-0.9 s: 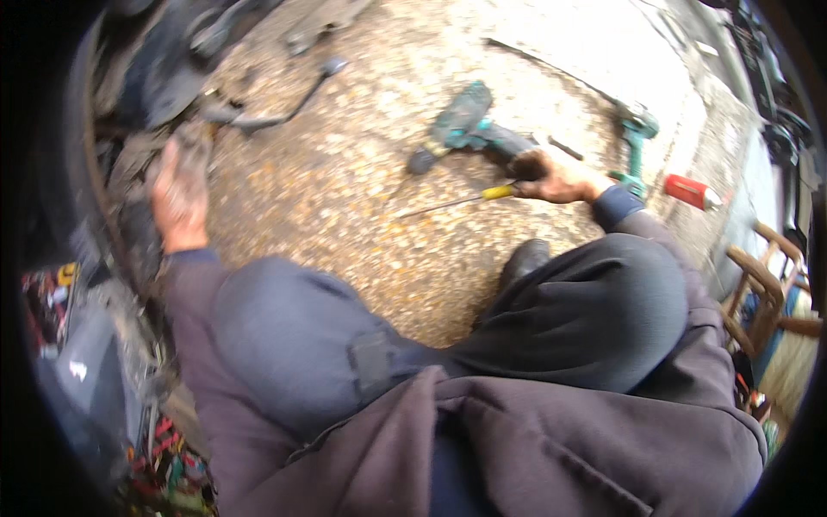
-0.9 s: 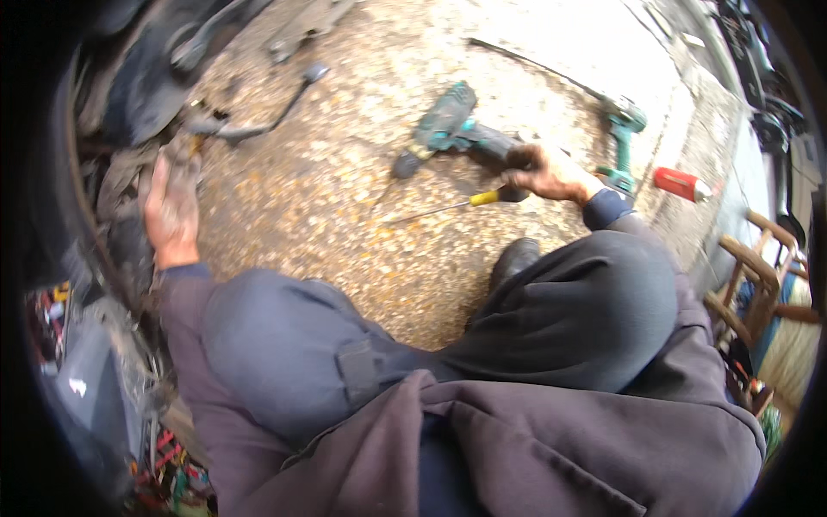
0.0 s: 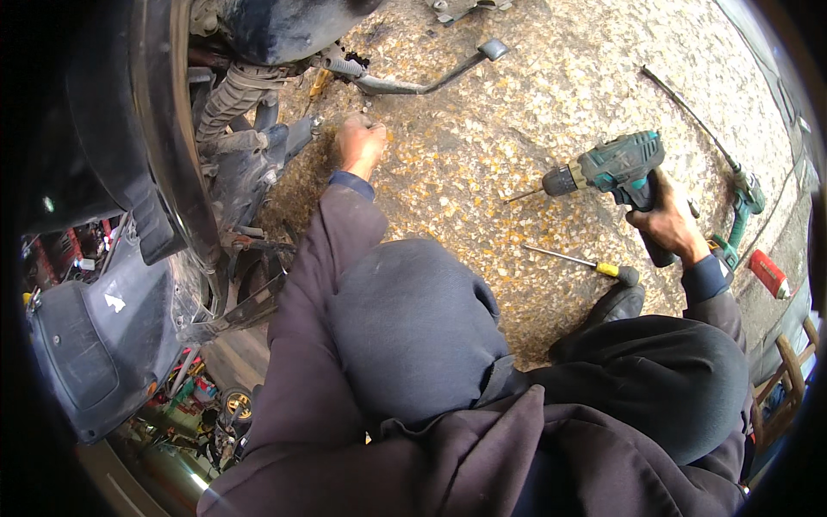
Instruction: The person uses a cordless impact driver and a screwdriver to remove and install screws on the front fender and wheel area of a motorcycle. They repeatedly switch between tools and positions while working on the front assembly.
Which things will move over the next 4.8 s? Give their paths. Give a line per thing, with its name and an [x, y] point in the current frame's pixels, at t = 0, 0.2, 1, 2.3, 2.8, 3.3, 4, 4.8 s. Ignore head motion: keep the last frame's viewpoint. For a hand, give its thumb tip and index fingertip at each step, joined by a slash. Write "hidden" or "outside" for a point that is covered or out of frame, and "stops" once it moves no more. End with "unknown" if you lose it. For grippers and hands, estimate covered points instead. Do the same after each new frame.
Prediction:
teal cordless drill with black chuck: [623, 171] [657, 167] [496, 226] [480, 217] [458, 211] [454, 207] [453, 208] [419, 190]
small metal screw: [364, 111] [374, 115] [313, 121] [312, 70] [306, 65] [305, 63] [305, 49] hidden
left hand: [378, 122]/[369, 128] [379, 121]/[377, 124] [297, 116]/[308, 116] [298, 59]/[306, 61] [295, 60]/[303, 52] [298, 56]/[306, 51] [291, 51]/[298, 34] [301, 67]/[322, 50]
right hand: [635, 211]/[640, 171] [653, 221]/[649, 170] [485, 290]/[475, 250] [454, 260]/[457, 231] [431, 256]/[438, 217] [429, 257]/[439, 225] [428, 254]/[445, 219] [412, 252]/[429, 180]

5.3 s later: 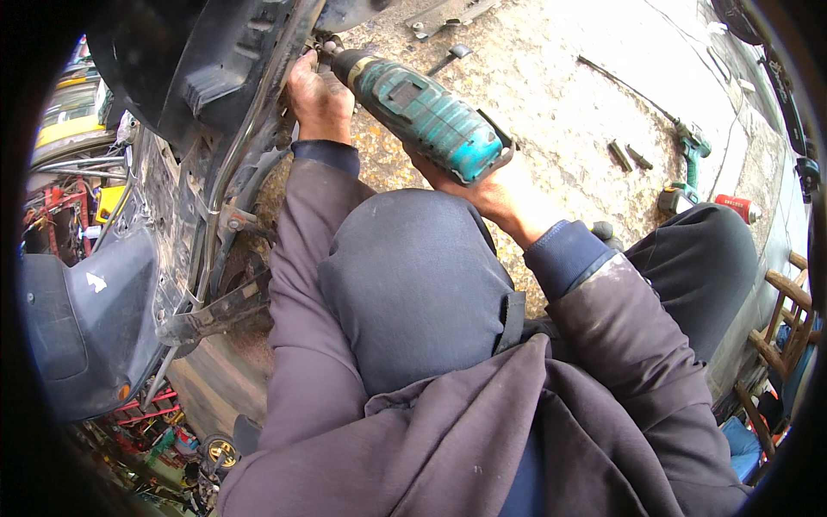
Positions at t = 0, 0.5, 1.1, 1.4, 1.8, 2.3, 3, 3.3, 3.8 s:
teal cordless drill with black chuck: [421, 115] [425, 118] [411, 126] [394, 138] [395, 140] [398, 135] [407, 144] stops
left hand: [312, 51]/[319, 38] [304, 53]/[315, 41] [311, 59]/[331, 55] [300, 61]/[309, 49] [289, 73]/[300, 63] [296, 70]/[310, 65] [293, 56]/[307, 50] stops
right hand: [415, 174]/[424, 119] [419, 166]/[419, 128] [409, 169]/[432, 122] [415, 164]/[428, 126] [424, 172]/[428, 114] [417, 171]/[428, 122] [422, 176]/[431, 137] [420, 170]/[430, 137] [422, 163]/[426, 132]

